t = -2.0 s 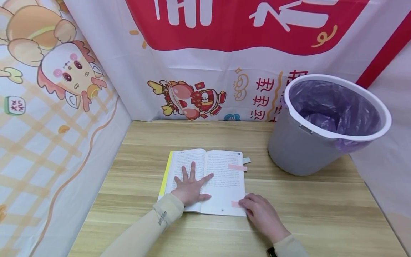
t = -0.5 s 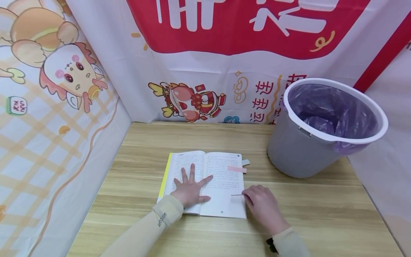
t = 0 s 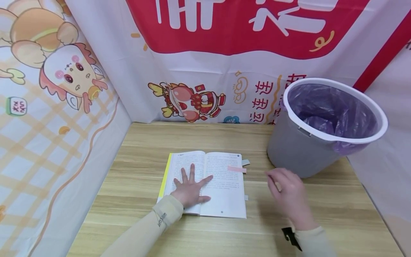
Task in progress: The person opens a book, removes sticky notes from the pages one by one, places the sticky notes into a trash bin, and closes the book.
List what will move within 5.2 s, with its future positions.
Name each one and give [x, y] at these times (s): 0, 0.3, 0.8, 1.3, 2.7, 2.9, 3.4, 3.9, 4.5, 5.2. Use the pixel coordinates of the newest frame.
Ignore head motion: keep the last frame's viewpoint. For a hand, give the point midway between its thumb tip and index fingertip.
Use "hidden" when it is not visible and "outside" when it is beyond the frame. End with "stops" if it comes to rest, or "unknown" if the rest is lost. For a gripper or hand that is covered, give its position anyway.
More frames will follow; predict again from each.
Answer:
pink sticky tab: [265, 173] [288, 151] [330, 112] [325, 110] hidden hidden hidden hidden hidden hidden
right hand: [263, 173] [296, 157] [337, 115] [329, 115] [250, 168] [246, 172] [238, 177] [237, 179] [236, 176] [235, 171]

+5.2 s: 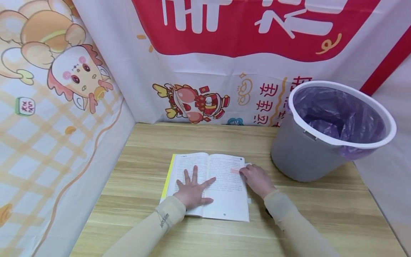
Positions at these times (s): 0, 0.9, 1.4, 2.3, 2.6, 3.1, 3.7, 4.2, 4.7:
pink sticky tab: [237, 171] [238, 167] [238, 160] [254, 149] [261, 143] [311, 122] [328, 121] hidden hidden
right hand: [239, 173] [241, 166] [243, 159] [260, 152] [271, 148] [316, 126] [333, 123] [333, 137] [281, 168]

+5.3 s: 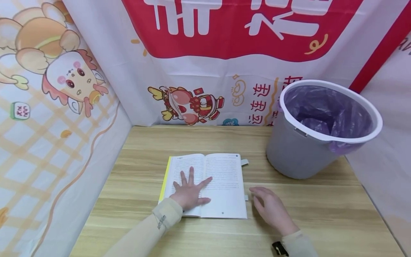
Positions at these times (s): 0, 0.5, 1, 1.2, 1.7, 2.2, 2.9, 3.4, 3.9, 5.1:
pale green sticky tab: [247, 198] [247, 198] [247, 198] [247, 198] [247, 198] [247, 198] [247, 198] [247, 198] [238, 198] [246, 199]
right hand: [248, 192] [241, 194] [238, 191] [235, 188] [232, 186] [231, 187] [237, 192] [243, 195] [239, 196] [253, 202]

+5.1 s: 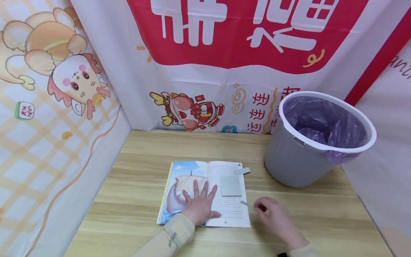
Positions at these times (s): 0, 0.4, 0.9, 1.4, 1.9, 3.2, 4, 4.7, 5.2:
pale green sticky tab: [246, 204] [289, 176] [336, 121] [318, 123] [313, 129] hidden hidden hidden hidden
right hand: [252, 208] [288, 178] [332, 127] [317, 127] [316, 133] [312, 144] [240, 187] [241, 171] [239, 170]

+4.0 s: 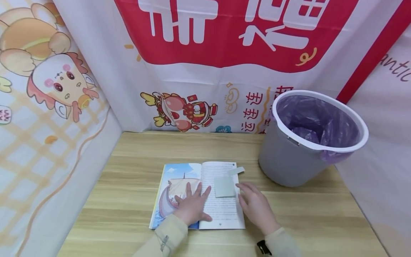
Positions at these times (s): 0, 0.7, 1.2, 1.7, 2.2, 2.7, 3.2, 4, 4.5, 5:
pale green sticky tab: [236, 171] [235, 171] [233, 171] [234, 171] [239, 164] [254, 149] [316, 120] [318, 120] hidden hidden
right hand: [234, 189] [235, 171] [233, 171] [233, 171] [239, 164] [260, 149] [322, 122] [320, 123] [322, 119] [264, 156]

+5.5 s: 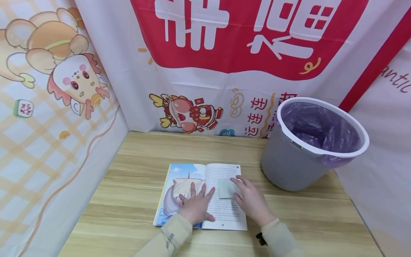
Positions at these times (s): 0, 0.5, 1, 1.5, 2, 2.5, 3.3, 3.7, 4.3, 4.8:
pale green square sticky note: [228, 188] [228, 188] [227, 189] [226, 189] [226, 189] [227, 189] [226, 188] [226, 188] [228, 177] [248, 161]
right hand: [229, 185] [226, 189] [224, 188] [222, 186] [222, 187] [216, 192] [221, 189] [216, 190] [228, 176] [249, 163]

